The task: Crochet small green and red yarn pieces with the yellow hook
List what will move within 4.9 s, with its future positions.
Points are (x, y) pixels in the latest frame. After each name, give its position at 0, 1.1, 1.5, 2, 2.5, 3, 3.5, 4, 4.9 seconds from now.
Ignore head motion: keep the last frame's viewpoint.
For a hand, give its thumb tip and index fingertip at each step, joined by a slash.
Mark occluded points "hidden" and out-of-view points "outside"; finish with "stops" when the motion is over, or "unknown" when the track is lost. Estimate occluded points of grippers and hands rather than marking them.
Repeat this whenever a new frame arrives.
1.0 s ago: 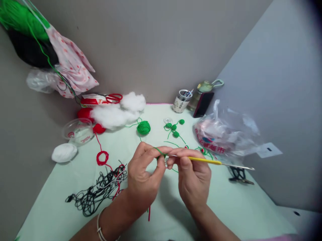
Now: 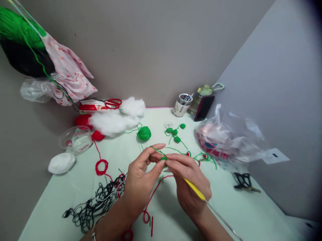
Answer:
yellow-handled crochet hook: (195, 189) (204, 180) (204, 181) (204, 162) (211, 177) (210, 180) (201, 207) (188, 205) (206, 163)
small green crocheted ring: (164, 159) (164, 160) (163, 162) (168, 165) (168, 164) (167, 164) (163, 162) (169, 167) (165, 165)
left hand: (166, 161)/(165, 148) (163, 157)/(161, 145) (164, 156)/(164, 147) (167, 161)/(165, 147) (167, 162)/(164, 149) (166, 163)/(165, 150) (162, 163)/(165, 153) (174, 166)/(168, 145) (175, 167)/(171, 147)
right hand: (173, 167)/(167, 164) (179, 169)/(171, 166) (179, 169)/(171, 166) (190, 160)/(182, 162) (185, 168)/(177, 168) (183, 170)/(175, 171) (174, 176)/(166, 175) (171, 176)/(164, 170) (193, 162)/(184, 162)

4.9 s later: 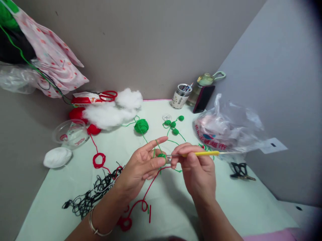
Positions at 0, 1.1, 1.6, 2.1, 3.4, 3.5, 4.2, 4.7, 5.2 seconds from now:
yellow-handled crochet hook: (204, 154) (198, 165) (195, 155) (172, 149) (162, 183) (163, 185) (164, 156) (176, 156) (179, 158)
small green crocheted ring: (162, 157) (169, 157) (169, 158) (154, 150) (159, 156) (159, 156) (159, 156) (157, 158) (158, 161)
orange thread snips: (170, 161) (170, 161) (170, 161) (170, 161) (171, 155) (165, 157) (171, 152) stops
left hand: (171, 158)/(168, 138) (169, 154)/(163, 135) (172, 156)/(170, 146) (157, 145)/(151, 144) (170, 160)/(169, 143) (172, 162)/(170, 145) (162, 151)/(160, 142) (168, 159)/(164, 155) (167, 163)/(163, 165)
right hand: (189, 153)/(180, 153) (175, 156)/(168, 155) (178, 152)/(172, 151) (169, 155)/(162, 151) (168, 156)/(167, 150) (168, 157)/(165, 153) (161, 159)/(160, 164) (165, 155)/(167, 161) (172, 153)/(175, 163)

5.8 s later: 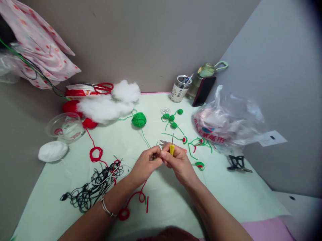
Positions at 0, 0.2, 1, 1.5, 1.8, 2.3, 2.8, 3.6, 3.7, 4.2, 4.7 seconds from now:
yellow-handled crochet hook: (172, 150) (171, 151) (163, 159) stops
small green crocheted ring: (154, 159) (153, 161) (160, 149) (154, 144) (151, 141) (157, 145) (156, 149) (159, 151) (159, 152) (158, 150) (163, 135)
orange thread snips: (169, 145) (169, 145) (169, 145) (167, 144) (169, 139) (164, 145) (169, 142) (162, 147) (163, 146) (166, 142) (166, 142)
left hand: (164, 159)/(161, 162) (163, 164)/(163, 164) (162, 149)/(158, 146) (156, 143)/(152, 141) (154, 140)/(149, 140) (158, 145)/(154, 145) (159, 147)/(157, 146) (162, 152)/(159, 144) (162, 153)/(159, 145) (161, 147)/(157, 147) (149, 138)/(148, 141)
right hand: (161, 150)/(165, 159) (159, 152)/(164, 159) (164, 148)/(165, 154) (170, 146)/(166, 145) (174, 139)/(168, 142) (161, 146)/(158, 151) (164, 145)/(162, 148) (162, 148)/(162, 157) (164, 147)/(164, 156) (160, 152)/(159, 155) (168, 142)/(165, 138)

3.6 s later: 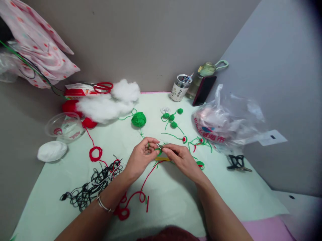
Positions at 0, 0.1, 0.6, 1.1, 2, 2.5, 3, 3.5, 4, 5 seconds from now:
yellow-handled crochet hook: (163, 159) (163, 159) (163, 159) (163, 159) (174, 149) (176, 151) (183, 152) (188, 144) (186, 147) (166, 147)
small green crocheted ring: (159, 151) (159, 152) (159, 150) (163, 135) stops
orange thread snips: (163, 147) (164, 146) (170, 145) stops
green yarn strand with starting chain: hidden hidden hidden (143, 136) (150, 144) (155, 148) (151, 149) (155, 147) (154, 147) (148, 141)
left hand: (162, 152)/(159, 144) (163, 152)/(159, 144) (161, 147)/(157, 147) (149, 137)/(149, 140) (157, 142)/(146, 163) (164, 148)/(167, 151) (157, 142)/(158, 137) (167, 152)/(165, 140) (161, 148)/(158, 137) (148, 138)/(146, 130)
right hand: (162, 148)/(162, 156) (164, 147)/(164, 155) (160, 151)/(160, 155) (168, 142)/(165, 138) (164, 151)/(161, 145) (163, 150)/(165, 157) (181, 135)/(170, 146) (197, 135)/(181, 143) (177, 146)/(174, 143) (173, 145)/(170, 143)

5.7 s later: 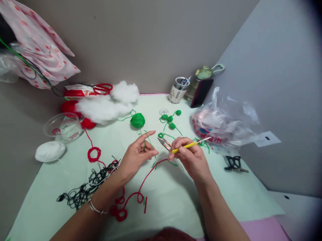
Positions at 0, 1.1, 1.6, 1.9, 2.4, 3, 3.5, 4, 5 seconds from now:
yellow-handled crochet hook: (185, 147) (181, 174) (179, 185) (189, 157) (185, 153) (187, 152) (185, 153) (185, 152) (187, 165)
green yarn strand with starting chain: (151, 149) (155, 148) (159, 150) (159, 150) (158, 150) (157, 149) (157, 148) (158, 149) (161, 152)
left hand: (160, 151)/(155, 132) (159, 148)/(159, 135) (163, 150)/(162, 138) (164, 151)/(165, 139) (163, 150)/(159, 135) (162, 148)/(159, 135) (162, 149)/(159, 136) (163, 151)/(161, 138) (164, 151)/(162, 138)
right hand: (178, 148)/(175, 149) (165, 164)/(158, 156) (166, 164)/(160, 159) (174, 156)/(169, 154) (174, 152)/(168, 146) (176, 151)/(170, 147) (175, 151)/(169, 147) (175, 151)/(167, 149) (169, 157)/(162, 152)

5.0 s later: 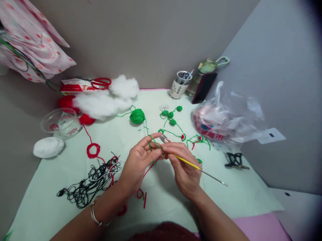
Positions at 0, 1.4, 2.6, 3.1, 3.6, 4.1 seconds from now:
yellow-handled crochet hook: (188, 163) (198, 148) (195, 150) (191, 152) (188, 171) (192, 151)
right hand: (169, 154)/(162, 149) (187, 146)/(178, 147) (178, 147)/(174, 146) (175, 149)/(169, 147) (167, 157)/(161, 150) (175, 148)/(168, 147)

